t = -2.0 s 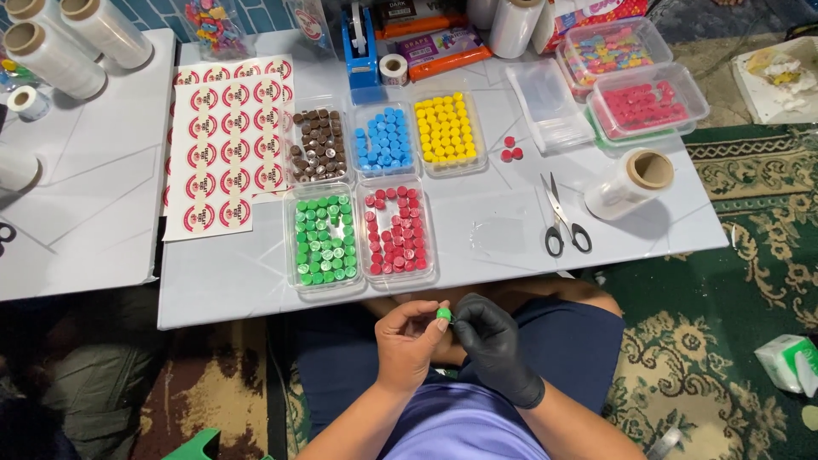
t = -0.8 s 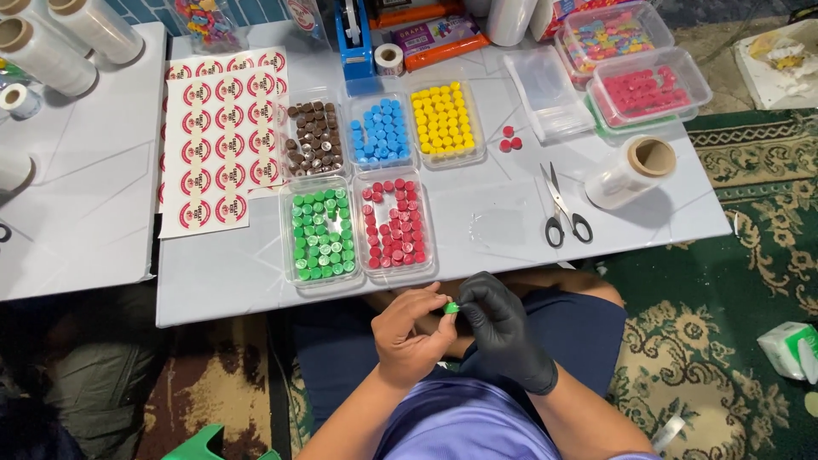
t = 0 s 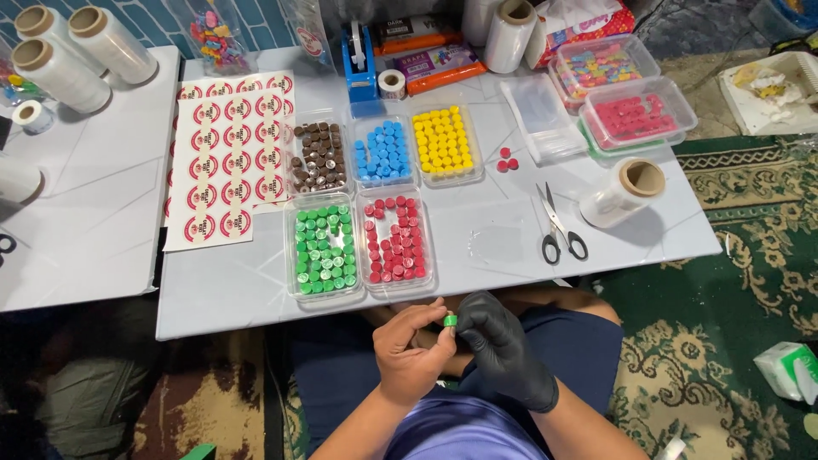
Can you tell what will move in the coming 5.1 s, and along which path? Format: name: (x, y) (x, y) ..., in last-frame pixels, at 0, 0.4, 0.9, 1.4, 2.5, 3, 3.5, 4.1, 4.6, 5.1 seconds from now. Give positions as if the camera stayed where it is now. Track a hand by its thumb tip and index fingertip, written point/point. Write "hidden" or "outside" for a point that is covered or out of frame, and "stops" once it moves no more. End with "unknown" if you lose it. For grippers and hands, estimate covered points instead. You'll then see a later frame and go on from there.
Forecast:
small round green candy: (450, 321) (449, 319) (439, 315) (439, 316) (440, 306) (448, 310) (445, 308) (446, 317) (447, 332) (451, 337)
left hand: (451, 325)/(446, 313) (449, 327)/(443, 311) (440, 326)/(433, 310) (437, 324)/(434, 315) (441, 312)/(435, 303) (446, 321)/(443, 310) (439, 321)/(440, 307) (448, 322)/(445, 312) (447, 330)/(431, 304) (452, 335)/(440, 310)
right hand: (464, 327)/(461, 333) (463, 332)/(457, 332) (450, 331)/(445, 317) (479, 336)/(438, 322) (448, 318)/(451, 327) (453, 319)/(453, 317) (447, 325)/(437, 311) (451, 327)/(446, 315) (445, 338)/(447, 309) (451, 340)/(458, 308)

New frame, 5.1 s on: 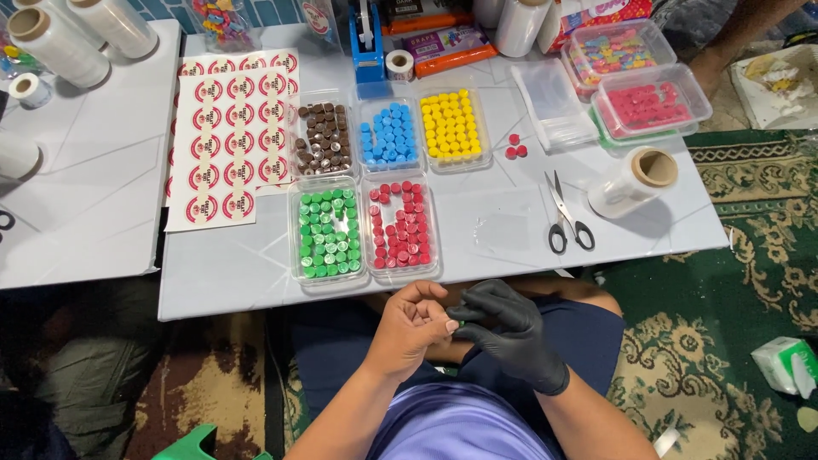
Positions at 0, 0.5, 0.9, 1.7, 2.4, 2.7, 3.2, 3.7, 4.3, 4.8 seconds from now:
small round green candy: (456, 325) (455, 321) (425, 313) (278, 270) (278, 269) (280, 268) (279, 269) (382, 283) (437, 295) (441, 296)
left hand: (457, 322)/(446, 297) (455, 320)/(446, 294) (427, 312)/(411, 305) (280, 273)/(262, 275) (279, 271)/(261, 277) (280, 270)/(262, 276) (279, 271)/(260, 278) (383, 286)/(357, 287) (437, 299)/(414, 299) (440, 303)/(427, 299)
right hand: (456, 327)/(464, 295) (455, 321)/(464, 287) (460, 317)/(470, 277) (376, 27)/(381, 43) (371, 52)/(373, 69) (373, 66)/(374, 74) (372, 75)/(382, 81) (409, 276)/(402, 270) (449, 311)/(439, 267) (448, 307)/(440, 264)

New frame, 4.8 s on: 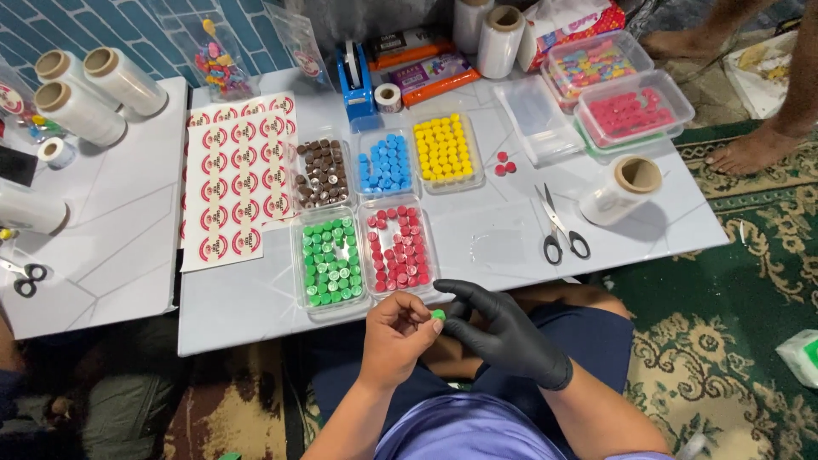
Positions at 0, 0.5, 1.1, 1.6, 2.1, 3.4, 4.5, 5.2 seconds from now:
small round green candy: (437, 314) (448, 313) (440, 310) (439, 306) (437, 298) (449, 313) (430, 285) (430, 285)
black-handled scissors: (557, 226) (557, 226) (557, 226) (557, 226) (557, 226) (557, 226) (576, 222) (461, 312)
left hand: (439, 321)/(426, 318) (449, 326)/(444, 314) (438, 308)/(429, 311) (435, 306)/(420, 308) (431, 300)/(418, 307) (444, 311)/(423, 314) (428, 287)/(408, 297) (428, 292)/(415, 288)
right hand: (444, 324)/(433, 284) (452, 319)/(441, 273) (444, 317)/(435, 278) (450, 311)/(438, 274) (440, 315)/(441, 280) (450, 323)/(453, 285) (574, 247)/(580, 216) (460, 362)/(453, 307)

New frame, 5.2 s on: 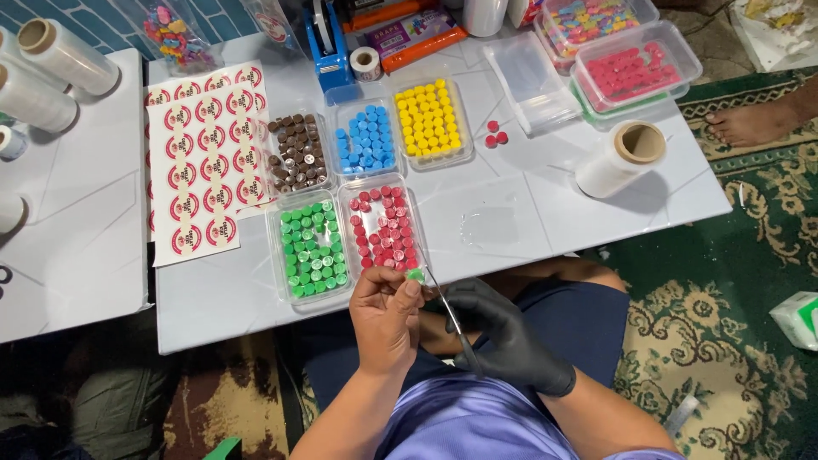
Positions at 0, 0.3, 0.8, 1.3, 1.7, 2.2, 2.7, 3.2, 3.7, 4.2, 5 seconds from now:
small round green candy: (415, 276) (411, 278) (409, 278) (395, 277) (404, 280) (410, 282) (406, 279) (410, 276) (400, 270) (409, 274) (431, 300)
black-handled scissors: (447, 307) (443, 304) (446, 323) (441, 323) (433, 328) (434, 322) (438, 313) (459, 290) (554, 209) stops
left hand: (413, 283)/(400, 280) (409, 285)/(398, 283) (406, 287)/(394, 284) (391, 283)/(380, 284) (402, 290)/(389, 291) (406, 293)/(389, 297) (409, 289)/(393, 296) (406, 282)/(391, 285) (392, 272)/(392, 261) (405, 283)/(401, 269) (427, 300)/(437, 287)
right hand: (448, 359)/(439, 301) (443, 351)/(441, 299) (448, 367)/(436, 311) (435, 364)/(434, 310) (429, 370)/(431, 312) (433, 351)/(434, 306) (441, 340)/(436, 304) (456, 329)/(458, 292) (561, 229)/(565, 226) (502, 253)/(498, 234) (434, 306)/(435, 295)

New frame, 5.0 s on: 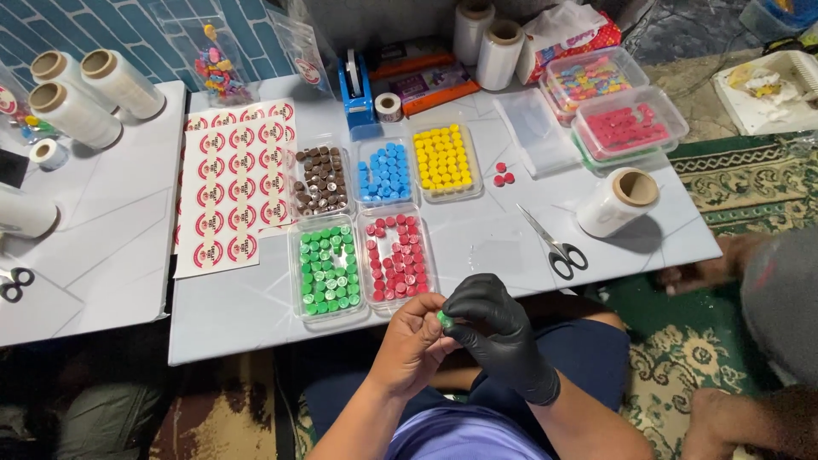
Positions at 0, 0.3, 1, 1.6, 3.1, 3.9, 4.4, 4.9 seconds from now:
small round green candy: (444, 318) (442, 320) (447, 313) (460, 305) (453, 308) (454, 312) (463, 332) (472, 331)
left hand: (439, 319)/(448, 309) (444, 328)/(439, 316) (449, 318)/(438, 301) (465, 314)/(457, 313) (449, 311)/(451, 318) (452, 317)/(458, 312) (460, 332)/(475, 322) (471, 332)/(476, 328)
right hand: (448, 322)/(449, 312) (445, 332)/(447, 321) (453, 317)/(449, 308) (464, 304)/(459, 300) (460, 310)/(461, 307) (463, 310)/(462, 310) (462, 330)/(469, 308) (474, 323)/(489, 297)

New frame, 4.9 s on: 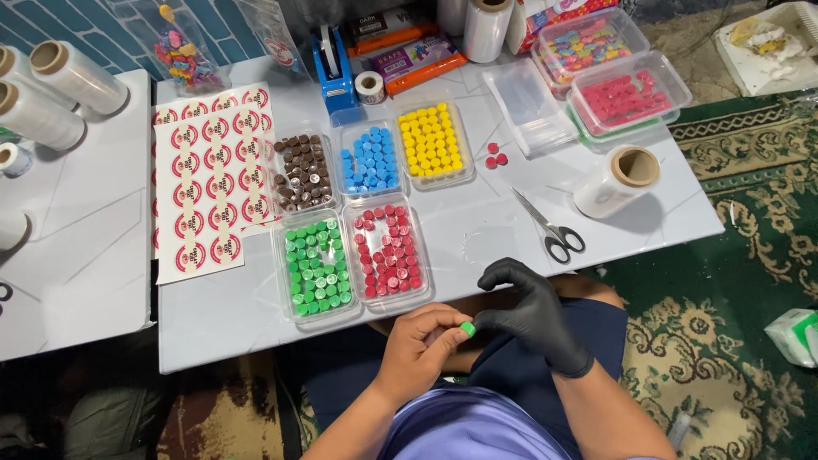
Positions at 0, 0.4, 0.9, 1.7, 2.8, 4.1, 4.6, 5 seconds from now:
small round green candy: (468, 328) (453, 313) (451, 309) (455, 308) (500, 173) stops
black-handled scissors: (550, 227) (550, 227) (550, 227) (550, 227) hidden (553, 225) (573, 249) (550, 280)
left hand: (467, 330)/(472, 326) (452, 315)/(462, 317) (446, 309)/(448, 318) (450, 313)/(454, 312) (452, 352)/(444, 347) (520, 342)/(494, 271) (498, 326)/(495, 293) (464, 297)/(473, 305)
right hand: (470, 318)/(485, 290) (466, 307)/(472, 296) (456, 316)/(451, 299) (458, 312)/(451, 297) (507, 177)/(507, 177) (560, 254)/(554, 233) (580, 270)/(582, 242) (550, 312)/(552, 285)

